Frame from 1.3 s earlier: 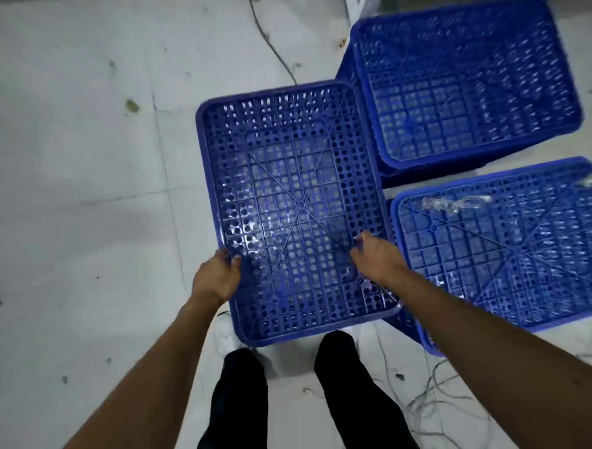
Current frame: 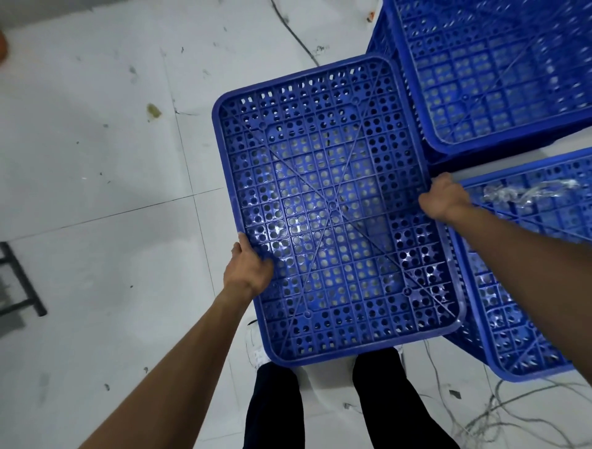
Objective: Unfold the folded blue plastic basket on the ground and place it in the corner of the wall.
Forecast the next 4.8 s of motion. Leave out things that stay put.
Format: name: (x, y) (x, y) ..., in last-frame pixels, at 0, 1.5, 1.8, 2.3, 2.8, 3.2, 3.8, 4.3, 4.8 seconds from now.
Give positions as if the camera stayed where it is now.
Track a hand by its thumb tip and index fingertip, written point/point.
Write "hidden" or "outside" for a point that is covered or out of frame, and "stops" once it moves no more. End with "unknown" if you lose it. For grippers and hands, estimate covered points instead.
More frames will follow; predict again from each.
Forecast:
dark blue plastic basket: (335, 209) (243, 237) (234, 241) (281, 215) (336, 196) (350, 191) (292, 191) (243, 206) (227, 219)
left hand: (269, 257)/(245, 235) (215, 243)/(196, 251) (153, 250)/(146, 263) (185, 223)/(181, 235) (251, 207)/(242, 219) (261, 202)/(251, 211) (280, 178)/(287, 177) (220, 198)/(199, 211) (135, 220)/(126, 233)
right hand: (426, 197)/(447, 179) (314, 206)/(323, 194) (335, 226)/(344, 220) (376, 172)/(381, 180) (426, 174)/(431, 180) (436, 164)/(434, 178) (343, 168)/(356, 181) (220, 222)/(240, 222) (322, 206)/(338, 196)

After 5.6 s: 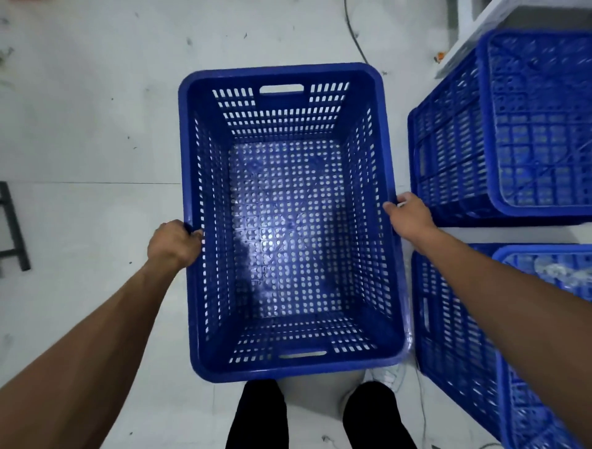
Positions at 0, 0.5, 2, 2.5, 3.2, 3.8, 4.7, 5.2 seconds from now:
dark blue plastic basket: (292, 225) (291, 223) outside outside outside outside outside outside
left hand: (198, 228)/(190, 237) (181, 225)/(175, 225) unknown
right hand: (388, 201)/(396, 198) (394, 181)/(401, 180) unknown

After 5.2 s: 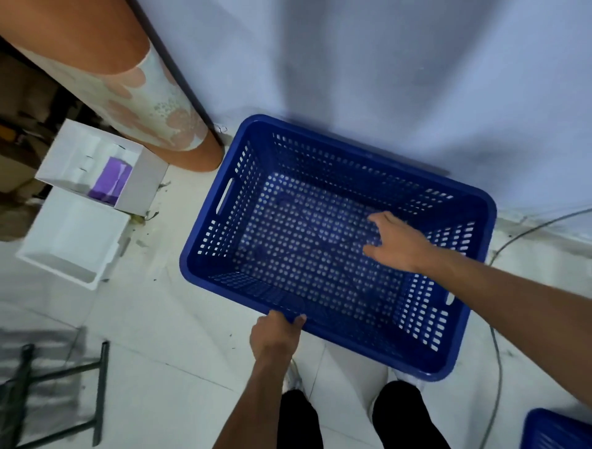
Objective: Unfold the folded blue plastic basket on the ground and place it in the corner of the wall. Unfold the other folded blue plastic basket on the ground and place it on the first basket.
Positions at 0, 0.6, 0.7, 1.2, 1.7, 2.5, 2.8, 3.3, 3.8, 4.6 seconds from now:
dark blue plastic basket: (333, 248) (334, 242) (334, 241) (349, 242) (361, 244) (366, 254) stops
left hand: (302, 311)/(284, 326) (257, 311)/(277, 297) (267, 313)/(282, 296) (286, 320)/(301, 303) (324, 322)/(325, 297) unknown
right hand: (360, 245)/(369, 214) (382, 364)/(376, 340) (382, 360)/(376, 337) (409, 361)/(402, 337) (440, 376)/(437, 352) unknown

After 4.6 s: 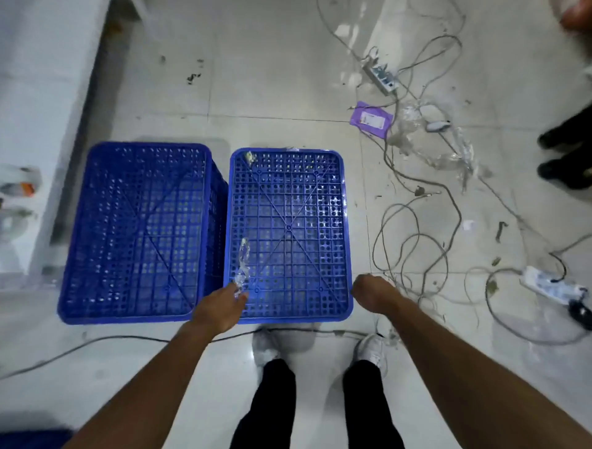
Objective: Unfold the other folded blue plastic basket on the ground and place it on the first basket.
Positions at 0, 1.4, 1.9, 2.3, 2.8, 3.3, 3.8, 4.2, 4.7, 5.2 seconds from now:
bright blue plastic basket: (289, 233) (306, 234) (354, 233) (356, 233) (341, 228) (324, 219) (311, 213) (301, 218) (302, 224) (339, 227)
left hand: (246, 291)/(237, 287) (256, 275)/(255, 259) (304, 262)/(303, 249) (312, 263)/(305, 250) (338, 249)/(330, 243) (364, 238)/(353, 245) (318, 235)/(305, 236) (270, 225)/(256, 223) (265, 246)/(253, 254) (305, 246)/(294, 254)
right hand: (353, 291)/(358, 295) (368, 261)/(372, 255) (411, 270)/(418, 263) (414, 271)/(419, 265) (402, 257)/(411, 256) (355, 250)/(363, 243) (336, 243)/(336, 231) (352, 269)/(356, 274) (367, 251)/(363, 275) (404, 263)/(396, 285)

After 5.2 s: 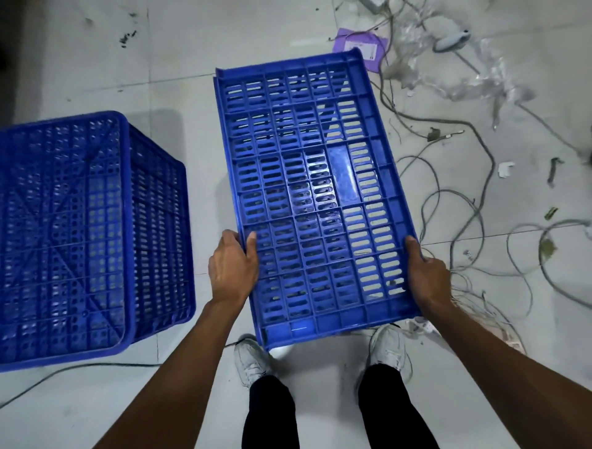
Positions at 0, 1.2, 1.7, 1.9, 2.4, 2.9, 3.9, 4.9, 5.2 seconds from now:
bright blue plastic basket: (314, 196) (349, 198) (301, 202) (276, 202) (238, 224) (248, 232) (299, 231) (307, 232) (307, 230)
left hand: (251, 231)/(239, 245) (282, 232)/(276, 214) (355, 221)/(351, 227) (312, 217)/(307, 226) (185, 214)/(164, 211) (181, 231)/(161, 241) (223, 228)/(219, 233) (226, 236)/(214, 233) (227, 235)/(216, 236)
right hand: (410, 235)/(401, 269) (427, 219)/(423, 223) (369, 225)/(374, 225) (308, 228)/(315, 225) (255, 251)/(272, 240) (331, 229)/(347, 212) (382, 233)/(393, 220) (383, 204)/(395, 206) (384, 203)/(395, 205)

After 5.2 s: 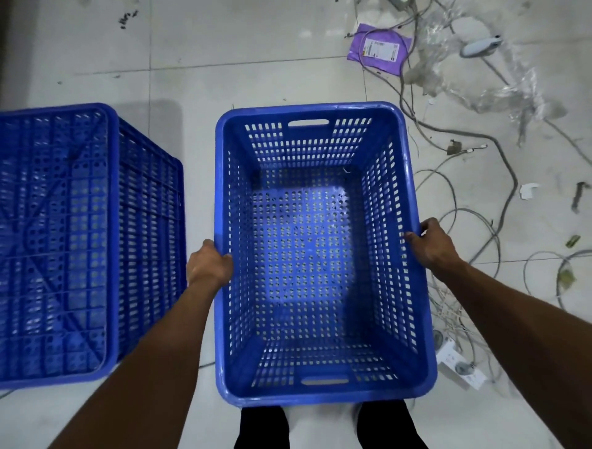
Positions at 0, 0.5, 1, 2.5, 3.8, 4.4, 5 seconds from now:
bright blue plastic basket: (317, 255) (338, 297) hidden hidden hidden hidden hidden
left hand: (227, 255)/(215, 254) (201, 284)/(186, 289) unknown
right hand: (406, 231)/(417, 233) (480, 254)/(493, 257) unknown

